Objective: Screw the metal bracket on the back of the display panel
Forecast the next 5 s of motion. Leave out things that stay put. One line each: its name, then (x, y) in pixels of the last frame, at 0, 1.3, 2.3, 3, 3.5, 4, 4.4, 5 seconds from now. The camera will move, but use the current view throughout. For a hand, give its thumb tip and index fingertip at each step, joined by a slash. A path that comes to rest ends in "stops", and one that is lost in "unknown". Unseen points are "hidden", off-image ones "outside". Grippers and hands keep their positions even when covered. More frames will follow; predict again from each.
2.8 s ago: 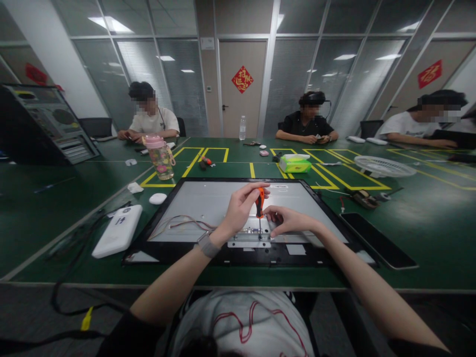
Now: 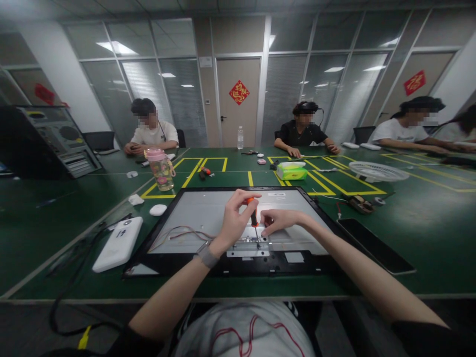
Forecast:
right hand: (263, 239)/(264, 226) (257, 222)/(269, 224) stops

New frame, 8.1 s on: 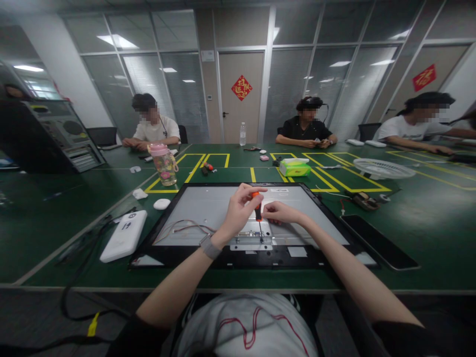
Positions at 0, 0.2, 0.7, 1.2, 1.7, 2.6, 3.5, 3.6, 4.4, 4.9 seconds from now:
left hand: (262, 195)/(268, 191) (257, 193)/(266, 187) (259, 193)/(265, 192) (262, 196)/(267, 192) (255, 190)/(264, 188) (255, 191)/(263, 183) (260, 197)/(271, 188) (262, 198)/(271, 187) (263, 198)/(270, 185) (257, 209)/(260, 188)

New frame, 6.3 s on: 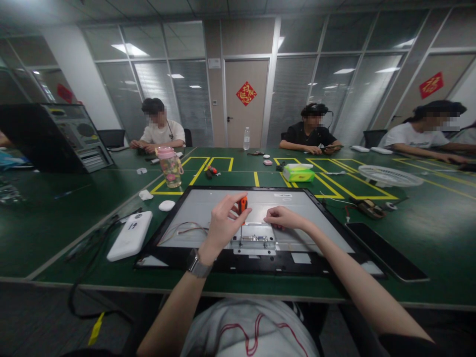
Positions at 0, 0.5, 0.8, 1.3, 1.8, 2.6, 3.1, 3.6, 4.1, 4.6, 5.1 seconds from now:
left hand: (248, 210)/(247, 195) (237, 201)/(241, 199) (239, 200)/(241, 201) (235, 198)/(243, 195) (234, 196)/(242, 194) (235, 198)/(243, 196) (234, 198)/(243, 190) (236, 200)/(246, 195) (240, 202)/(245, 197) (238, 200)/(245, 196) (236, 199)/(243, 198)

